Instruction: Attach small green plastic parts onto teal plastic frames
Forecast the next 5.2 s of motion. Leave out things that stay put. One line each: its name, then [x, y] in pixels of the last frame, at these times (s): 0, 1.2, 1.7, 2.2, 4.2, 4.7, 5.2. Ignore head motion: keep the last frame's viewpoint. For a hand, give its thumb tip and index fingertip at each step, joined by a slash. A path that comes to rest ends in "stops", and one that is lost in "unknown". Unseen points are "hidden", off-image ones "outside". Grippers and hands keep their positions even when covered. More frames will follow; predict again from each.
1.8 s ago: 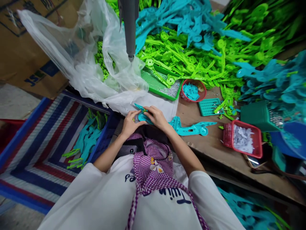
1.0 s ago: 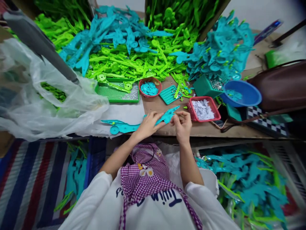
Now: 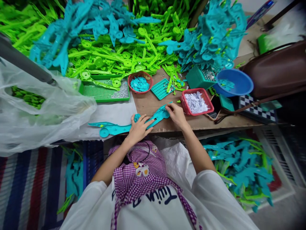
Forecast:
teal plastic frame: hidden hidden hidden hidden hidden [45, 36] [42, 25]
teal plastic frame: hidden hidden hidden hidden hidden [41, 32] [36, 20]
teal plastic frame: hidden hidden hidden hidden hidden [42, 33] [37, 21]
right hand: [165, 107]/[164, 109] [164, 107]/[163, 109] [164, 108]/[163, 110] [163, 108]/[162, 108] [173, 103]/[174, 99] [160, 109]/[159, 107] [152, 112]/[150, 111]

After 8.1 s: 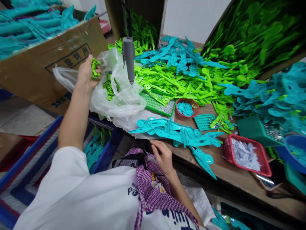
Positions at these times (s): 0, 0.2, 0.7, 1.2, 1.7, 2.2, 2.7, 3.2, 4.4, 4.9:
handful of small green parts: [96, 68] [134, 127] [146, 126] [150, 122] [155, 118] [166, 112] [127, 143] [129, 142] [131, 140] [131, 140]
small green peg: hidden hidden hidden hidden [166, 107] [173, 103] [152, 127] [148, 123] [141, 130] [141, 131]
left hand: [95, 62]/[105, 69] [130, 112]/[133, 116] [144, 121]/[146, 123] unknown
right hand: [153, 146]/[149, 142] [139, 146]/[138, 140] [146, 133]/[144, 129] [153, 114]/[152, 115] [163, 109]/[162, 111] [174, 103]/[175, 108] [152, 127]/[148, 128] [147, 126]/[145, 124] [141, 134]/[138, 133] [142, 134]/[138, 132]

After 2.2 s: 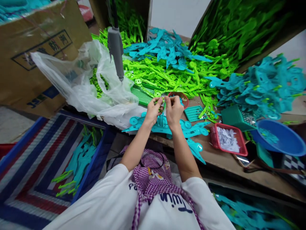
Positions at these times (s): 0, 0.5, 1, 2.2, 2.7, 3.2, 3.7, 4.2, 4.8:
teal plastic frame: [168, 129] [168, 129] [168, 129] [171, 131] [173, 131] [175, 129] [175, 129] [172, 131] [169, 128]
handful of small green parts: [158, 106] [121, 140] [122, 139] [124, 136] [124, 137] [126, 145] [166, 142] [181, 132] hidden
small green peg: [164, 96] [145, 122] [141, 118] [134, 126] stops
small green peg: hidden hidden hidden hidden hidden hidden [173, 140] [215, 137] [210, 126]
left hand: [163, 98]/[162, 100] [124, 132]/[124, 134] [125, 132]/[124, 133] [127, 132]/[128, 133] [128, 131]/[127, 133] [130, 138]/[130, 140] [175, 135]/[172, 138] [193, 130]/[193, 130] [190, 129]/[189, 129]
right hand: [166, 96]/[167, 102] [146, 122]/[142, 123] [140, 121]/[138, 119] [135, 129]/[132, 129] [135, 130]/[132, 128] [142, 123]/[139, 117] [172, 141]/[169, 134] [212, 137]/[208, 133] [208, 126]/[205, 125]

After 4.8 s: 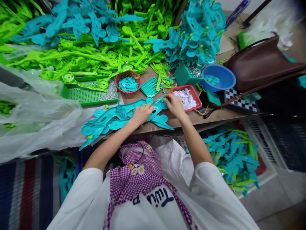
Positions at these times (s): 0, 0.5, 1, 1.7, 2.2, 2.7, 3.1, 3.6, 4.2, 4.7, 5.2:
teal plastic frame: [121, 112] [121, 112] [121, 112] [121, 112] [120, 114] [121, 114] [121, 114] [117, 102] [234, 8] [216, 9] [200, 11]
handful of small green parts: hidden hidden hidden [129, 112] hidden hidden hidden hidden [108, 132] [106, 140] [105, 148]
small green peg: [90, 137] [90, 136] [89, 138] [84, 140] [84, 140] [84, 140] [84, 140] [84, 140] hidden hidden hidden
small green peg: hidden hidden hidden [153, 113] [151, 103] [152, 104] [152, 105] [148, 93] hidden hidden hidden
left hand: [150, 110]/[151, 110] [150, 111]/[151, 111] [151, 108]/[153, 103] [137, 104]/[141, 102] [140, 105]/[140, 106] [140, 105]/[140, 106] [140, 105]/[141, 106] [135, 95]/[135, 96] [119, 126]/[118, 121] [115, 136]/[113, 128] [110, 137]/[112, 128]
right hand: [164, 99]/[162, 98] [162, 101]/[160, 101] [165, 106]/[165, 100] [149, 114]/[152, 113] [151, 103]/[150, 105] [150, 104]/[151, 106] [149, 105]/[150, 106] [149, 98]/[148, 88] [218, 57]/[228, 52] [212, 46]/[229, 39] [124, 133]/[122, 128]

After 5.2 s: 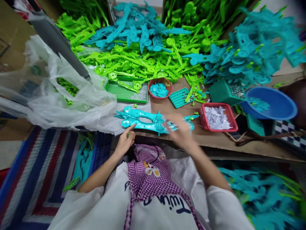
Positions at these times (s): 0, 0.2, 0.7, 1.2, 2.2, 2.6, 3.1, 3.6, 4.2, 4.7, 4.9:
teal plastic frame: [158, 123] [158, 123] [158, 123] [158, 123] [155, 123] [155, 124] [153, 118] [167, 121] outside [275, 18] hidden
handful of small green parts: [128, 140] [127, 142] [123, 139] [111, 128] hidden hidden hidden hidden hidden hidden hidden
small green peg: hidden hidden hidden [127, 111] [125, 117] [124, 118] [122, 101] [140, 83] hidden hidden hidden
left hand: [135, 132]/[137, 125] [125, 134]/[129, 125] [119, 128]/[128, 124] [115, 120]/[118, 120] [122, 124]/[124, 128] [122, 125]/[124, 128] [116, 107]/[117, 113] [132, 82]/[129, 93] [149, 113]/[149, 108] [134, 119]/[135, 109] [134, 120]/[133, 113]
right hand: [150, 132]/[148, 127] [128, 143]/[125, 139] [122, 133]/[117, 132] [123, 112]/[124, 112] [124, 118]/[123, 118] [123, 121]/[121, 120] [195, 114]/[198, 106] [193, 134]/[196, 127] [300, 57]/outside unknown

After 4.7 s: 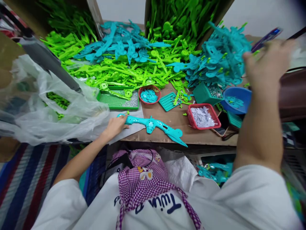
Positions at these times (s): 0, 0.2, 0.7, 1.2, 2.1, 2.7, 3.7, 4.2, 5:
teal plastic frame: [150, 125] [150, 124] [146, 130] [146, 130] [145, 131] [145, 131] [146, 129] [144, 130] [142, 132]
left hand: [128, 126]/[128, 116] [128, 127]/[127, 120] [118, 133]/[117, 132] [123, 126]/[123, 123] [118, 137]/[115, 132] [118, 137]/[115, 132] [117, 136]/[116, 132] [112, 136]/[113, 134] [145, 114]/[150, 110]

